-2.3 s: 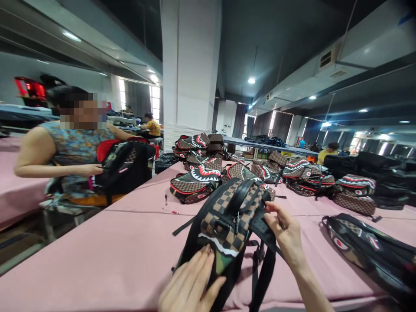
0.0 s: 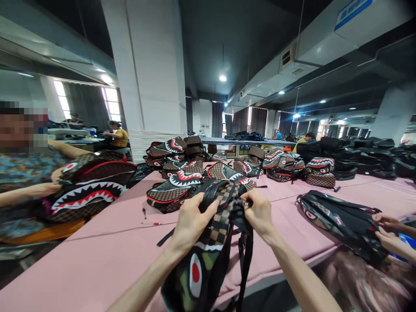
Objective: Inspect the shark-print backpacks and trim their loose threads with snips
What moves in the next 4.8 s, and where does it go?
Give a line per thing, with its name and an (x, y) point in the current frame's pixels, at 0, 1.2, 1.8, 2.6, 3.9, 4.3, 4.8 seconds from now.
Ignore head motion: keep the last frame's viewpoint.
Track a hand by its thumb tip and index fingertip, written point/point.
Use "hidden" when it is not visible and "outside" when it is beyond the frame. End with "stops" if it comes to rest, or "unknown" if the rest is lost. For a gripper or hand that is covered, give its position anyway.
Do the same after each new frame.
checkered camo shark-print backpack: (208, 247) (206, 242) (201, 251) (203, 252) (220, 242) (225, 246) (223, 248)
small black thread snips: (247, 204) (236, 191) (226, 189) (212, 188) (250, 211) (256, 206) (258, 214)
left hand: (216, 201)/(209, 209) (225, 231)/(223, 208) (230, 239)/(222, 218) (218, 249)/(223, 238) (220, 239)/(216, 220) (246, 216)/(240, 212) (245, 203)/(240, 210)
right hand: (250, 200)/(242, 198) (230, 191)/(228, 190) (208, 199)/(202, 198) (205, 189)/(212, 198) (243, 208)/(244, 213) (246, 205)/(248, 212) (254, 218)/(253, 212)

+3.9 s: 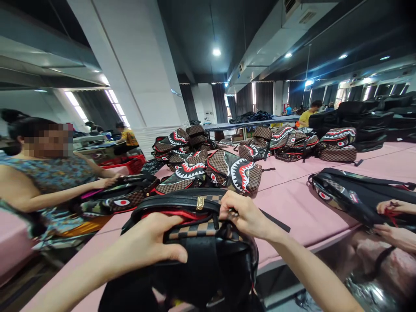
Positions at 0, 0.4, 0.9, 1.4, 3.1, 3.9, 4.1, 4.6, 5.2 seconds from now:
checkered camo shark-print backpack: (188, 260) (189, 268) (191, 268) (189, 269) hidden outside outside outside (203, 307)
small black thread snips: (232, 213) (239, 207) (246, 214) (270, 200) (246, 214) (250, 260) (265, 276) (229, 257) (232, 258)
left hand: (190, 255)/(193, 226) (224, 222)/(218, 217) (223, 205)/(218, 214) (215, 194)/(219, 171) unknown
right hand: (223, 211)/(224, 217) (224, 208)/(229, 215) (240, 220)/(240, 212) (258, 210)/(260, 203) (241, 217)/(244, 211) (221, 292)/(218, 259) (211, 302)/(212, 256) (218, 254)/(223, 258) (224, 258)/(226, 264)

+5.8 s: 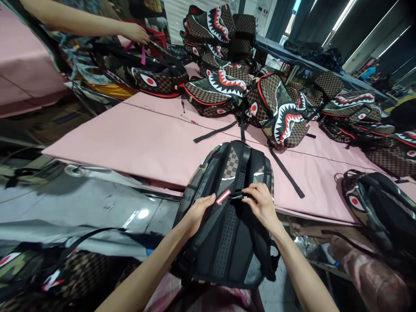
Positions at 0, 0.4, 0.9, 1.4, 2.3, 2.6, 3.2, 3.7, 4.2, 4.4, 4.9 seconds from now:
checkered camo shark-print backpack: (228, 217) (226, 217) (224, 217) (228, 211) (227, 211) (228, 213) (239, 186) (244, 179) (249, 182) (244, 185) (243, 191)
small black thread snips: (239, 195) (231, 199) (227, 198) (286, 229) (278, 234) (275, 237) (297, 184) (291, 181) (295, 185) (295, 185) (298, 188)
left hand: (219, 196)/(225, 201) (218, 196)/(224, 200) (218, 197)/(222, 203) (211, 202)/(221, 207) (212, 203)/(220, 206) (214, 198)/(216, 199) (267, 131)/(264, 135) (279, 140)/(272, 146) (281, 145)/(271, 147) (278, 145)/(271, 149) (227, 200)/(241, 181)
right hand: (247, 196)/(245, 190) (233, 200)/(230, 195) (227, 203)/(224, 199) (274, 224)/(273, 220) (268, 231)/(264, 231) (264, 235)/(262, 231) (288, 182)/(288, 191) (281, 182)/(280, 183) (289, 181)/(280, 185) (287, 183)/(280, 185) (290, 185)/(281, 186)

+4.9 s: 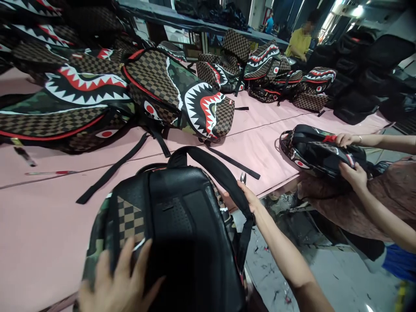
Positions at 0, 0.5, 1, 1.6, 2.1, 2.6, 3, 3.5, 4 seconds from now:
checkered camo shark-print backpack: (169, 243) (164, 258) (165, 242) (157, 234) (165, 228) (166, 226) (165, 228) (164, 227) (156, 231)
small black thread snips: (243, 179) (241, 181) (241, 192) (171, 167) hidden hidden hidden hidden hidden
left hand: (155, 270)/(147, 244) (53, 215)/(67, 206) (95, 194)/(106, 185) (143, 170)/(149, 173) (140, 171)/(145, 174) (141, 170)/(145, 174) (140, 170)/(146, 174) (141, 169)/(142, 174) (101, 196)/(112, 197)
right hand: (235, 180)/(225, 190) (234, 184)/(226, 194) (230, 196)/(231, 192) (166, 171)/(170, 159) (157, 163)/(161, 163) (158, 165)/(162, 164) (157, 165)/(161, 166) (157, 166)/(161, 167) (160, 157)/(162, 160)

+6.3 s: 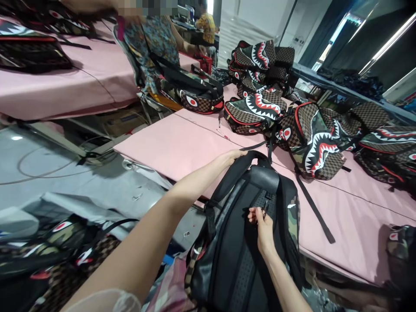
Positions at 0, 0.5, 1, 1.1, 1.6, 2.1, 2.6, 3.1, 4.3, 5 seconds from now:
checkered camo shark-print backpack: hidden hidden (247, 248) (247, 252) (248, 251) (251, 237) (255, 232) (249, 240) (252, 232) (250, 232)
small black thread snips: (265, 209) (239, 199) (248, 201) (250, 202) (251, 204) (265, 221) (277, 237) (272, 243) (281, 215) (270, 202)
right hand: (257, 207)/(249, 211) (231, 200)/(233, 205) unknown

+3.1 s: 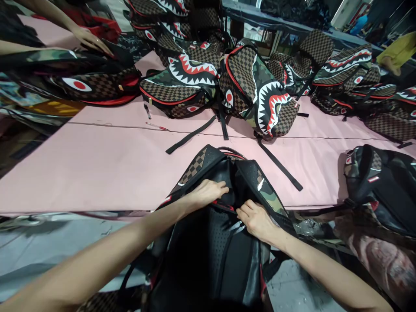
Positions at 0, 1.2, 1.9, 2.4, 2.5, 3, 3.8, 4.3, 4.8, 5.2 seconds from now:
checkered camo shark-print backpack: (211, 236) (215, 225) (214, 224) (216, 224) (216, 224) (220, 270) outside (205, 301) (213, 264) (210, 258)
small black thread snips: (238, 226) (243, 192) (230, 184) (228, 181) (230, 178) (255, 232) hidden hidden hidden hidden
left hand: (219, 194)/(223, 194) (222, 189)/(220, 192) (218, 189)/(218, 192) (217, 184)/(218, 186) (215, 179)/(217, 181) (201, 264)/(213, 259) outside/(211, 300) (206, 269)/(217, 251) (217, 221)/(214, 229) (213, 218)/(212, 225)
right hand: (238, 216)/(237, 214) (247, 190)/(240, 189) (231, 186)/(231, 185) (229, 183)/(230, 182) (233, 181)/(232, 179) (246, 238)/(244, 233) (227, 276)/(228, 270) (230, 243)/(232, 245) (233, 219)/(233, 221) (229, 217)/(232, 220)

